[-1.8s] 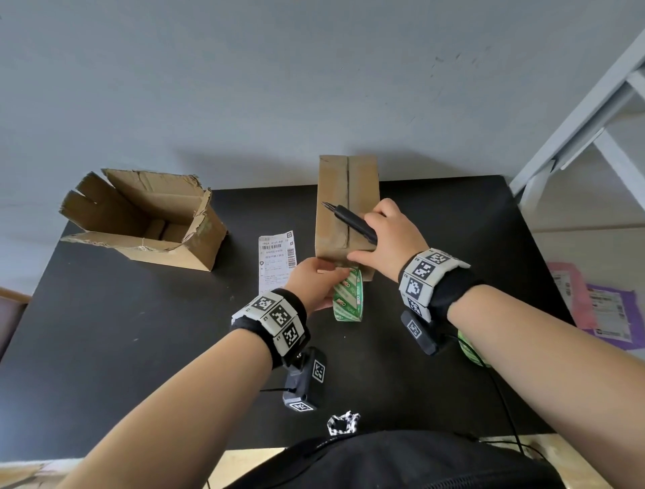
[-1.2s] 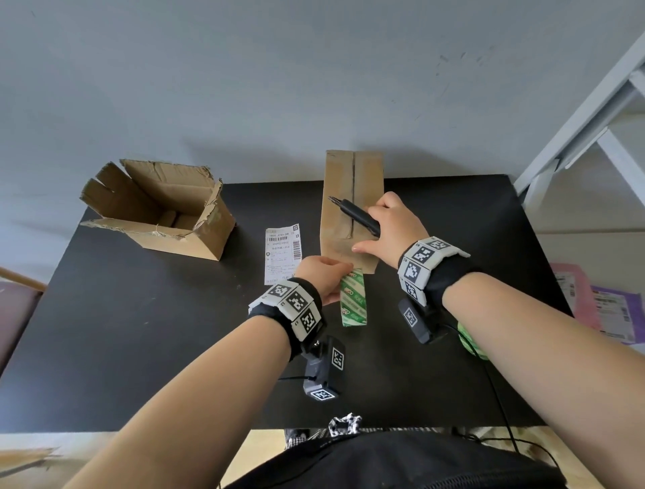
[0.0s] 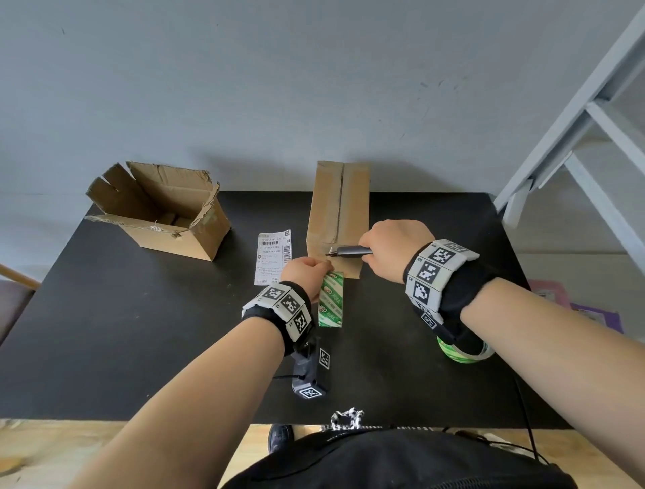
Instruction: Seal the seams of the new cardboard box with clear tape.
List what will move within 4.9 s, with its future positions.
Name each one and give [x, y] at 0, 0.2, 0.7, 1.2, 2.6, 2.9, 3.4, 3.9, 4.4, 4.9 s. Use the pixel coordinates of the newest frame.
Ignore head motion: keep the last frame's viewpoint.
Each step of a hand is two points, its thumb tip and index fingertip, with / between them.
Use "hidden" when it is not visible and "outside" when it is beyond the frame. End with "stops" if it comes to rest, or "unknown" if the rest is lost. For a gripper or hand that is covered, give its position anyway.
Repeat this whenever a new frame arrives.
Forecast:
clear tape roll with green-and-white core: [331, 299] [332, 298] [329, 297] [321, 309] [286, 266] [289, 263] [284, 251] [297, 246] [310, 236] [327, 244]
black utility knife: [354, 251] [353, 251] [355, 251] [363, 255] [314, 301] stops
left hand: [330, 260]/[333, 270] [331, 261]/[334, 269] [331, 260]/[334, 269] [325, 271]/[326, 280] [295, 244]/[292, 238] [297, 241]/[294, 235] [286, 219]/[288, 220] [290, 215]/[299, 214] [303, 204]/[302, 195] [324, 197]/[317, 203]
right hand: [362, 250]/[369, 254] [365, 251]/[370, 253] [373, 252]/[376, 253] [377, 255]/[378, 259] [333, 251]/[320, 248] [335, 258]/[324, 256] [326, 251]/[321, 252] [294, 227]/[306, 224] [313, 199]/[313, 203] [321, 200]/[323, 208]

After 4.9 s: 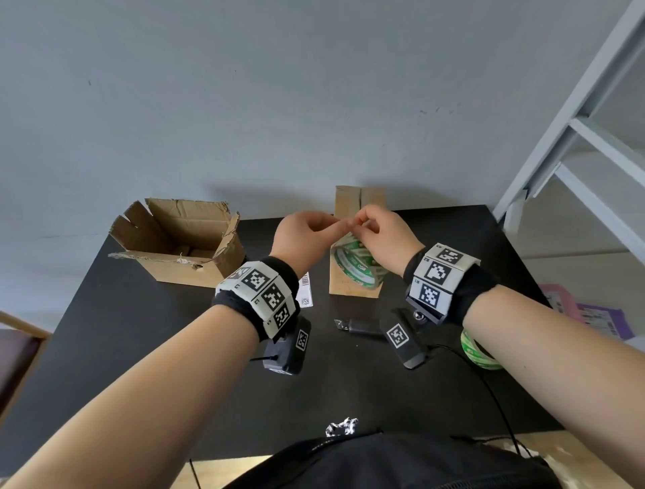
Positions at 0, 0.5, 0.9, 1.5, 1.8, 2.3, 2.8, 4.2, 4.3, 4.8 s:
clear tape roll with green-and-white core: [359, 262] [372, 258] [365, 256] [391, 262] [402, 268] [415, 271] [411, 273] [408, 275] stops
left hand: [354, 218]/[347, 224] [346, 218]/[347, 225] [338, 218]/[340, 227] [326, 232]/[330, 243] [326, 238]/[331, 251] [327, 245]/[330, 255] [320, 249]/[325, 260] stops
right hand: [348, 221]/[352, 228] [360, 220]/[357, 211] [363, 227]/[359, 226] [360, 237]/[389, 252] [375, 245]/[400, 251] [386, 244]/[414, 255] [378, 251]/[411, 260] [376, 253]/[410, 259] [375, 254]/[409, 261] [375, 256]/[410, 265]

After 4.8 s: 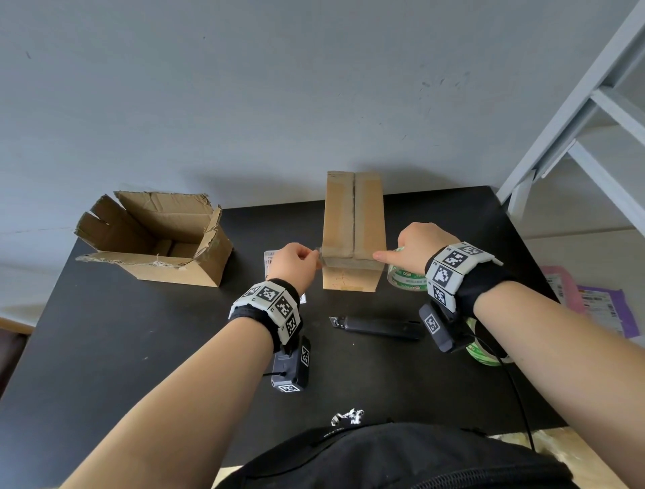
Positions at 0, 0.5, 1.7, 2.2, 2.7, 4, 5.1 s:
clear tape roll with green-and-white core: [408, 276] [407, 277] [407, 278] [408, 276] [408, 277] [429, 271] [398, 279]
left hand: [314, 248]/[318, 260] [317, 242]/[319, 252] [314, 245]/[317, 255] [299, 247]/[297, 238] [311, 250]/[311, 236] [344, 272]/[347, 238] [337, 263]/[330, 239]
right hand: [372, 253]/[410, 262] [372, 253]/[411, 261] [373, 253]/[409, 264] [373, 252]/[408, 261] [373, 253]/[410, 263] [399, 249]/[415, 256] [369, 259]/[391, 268]

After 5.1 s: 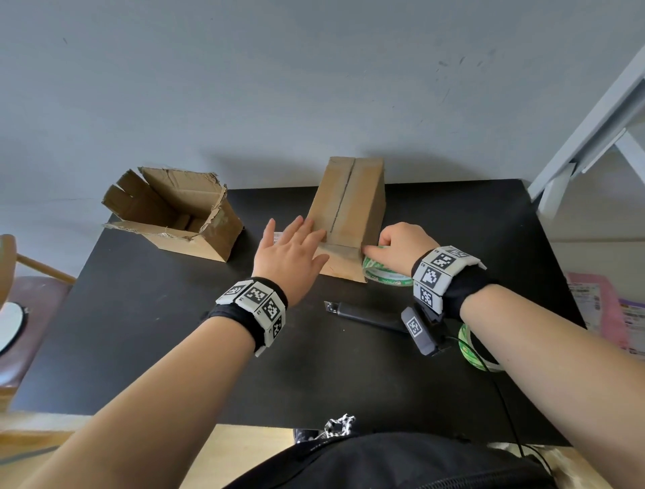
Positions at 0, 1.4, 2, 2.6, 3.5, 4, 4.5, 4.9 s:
closed cardboard box: [347, 215] [354, 234] stops
clear tape roll with green-and-white core: [388, 270] [322, 302] [321, 302] [321, 308] [318, 309] [321, 309] [313, 311] [309, 314]
black utility knife: [369, 317] [372, 308] [355, 271] [346, 263] [335, 262] [341, 261] [334, 265] [345, 260]
left hand: [326, 249]/[324, 225] [312, 269]/[287, 255] [312, 273]/[313, 278] [305, 275]/[309, 280] [303, 275]/[307, 281] [306, 274]/[309, 282] [300, 277]/[302, 285] [299, 277]/[300, 288]
right hand: [360, 247]/[382, 258] [386, 316]/[379, 297] [365, 284]/[363, 270] [346, 266]/[348, 257] [335, 263]/[346, 260] [344, 263]/[354, 260] [337, 267]/[346, 264] [347, 264]/[355, 260]

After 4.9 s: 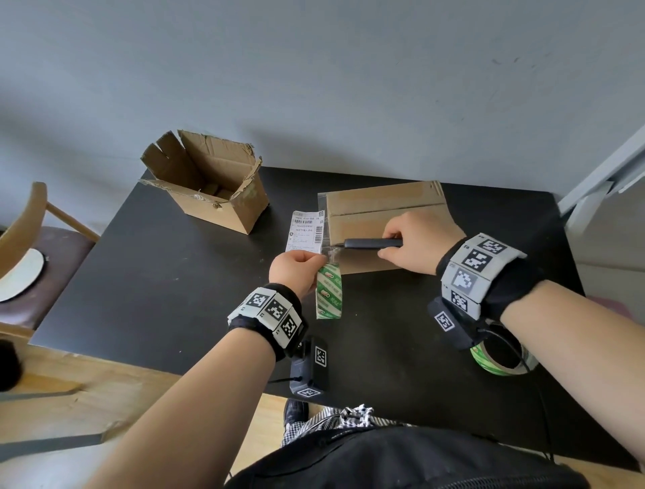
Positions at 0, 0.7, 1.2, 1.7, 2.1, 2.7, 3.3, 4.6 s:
clear tape roll with green-and-white core: [329, 291] [330, 293] [330, 292] [330, 290] [327, 300] [318, 295] [299, 287] [294, 297]
black utility knife: [372, 243] [367, 246] [371, 248] [365, 249] [370, 251] [377, 288] [357, 302] [367, 304]
left hand: [323, 254]/[323, 265] [335, 257]/[330, 263] [335, 257]/[331, 263] [334, 255]/[330, 261] [334, 264]/[330, 269] [322, 284]/[319, 274] [296, 294]/[302, 282] [335, 199]/[340, 180]
right hand: [375, 246]/[382, 244] [372, 248]/[378, 245] [379, 250]/[386, 249] [375, 250]/[383, 251] [378, 252]/[385, 251] [377, 293]/[385, 286] [371, 309]/[371, 291] [365, 243]/[377, 233]

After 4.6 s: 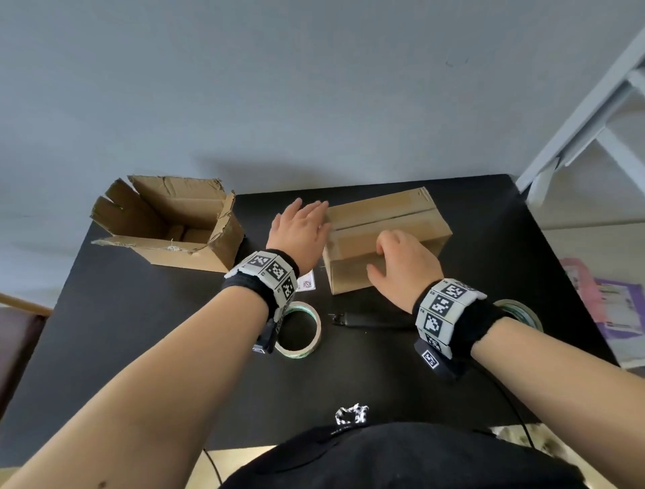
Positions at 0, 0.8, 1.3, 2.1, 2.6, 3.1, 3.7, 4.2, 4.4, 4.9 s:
closed cardboard box: [383, 235] [366, 226] [367, 228] [366, 228] [366, 227] [363, 227] [366, 228] [365, 232] [362, 240] [368, 239]
left hand: [327, 221]/[325, 199] [332, 259]/[336, 246] [341, 261]/[346, 234] [345, 267]/[339, 233] [349, 260]/[339, 227] [345, 260]/[345, 230] [339, 260]/[347, 230] [333, 251]/[339, 222] [329, 248]/[322, 214] [325, 229]/[313, 210]
right hand: [369, 261]/[377, 248] [410, 248]/[397, 215] [405, 261]/[398, 228] [402, 262]/[397, 229] [394, 260]/[396, 228] [364, 265]/[394, 236] [390, 268]/[394, 230] [371, 279]/[399, 228] [392, 274]/[396, 223] [400, 269]/[397, 229]

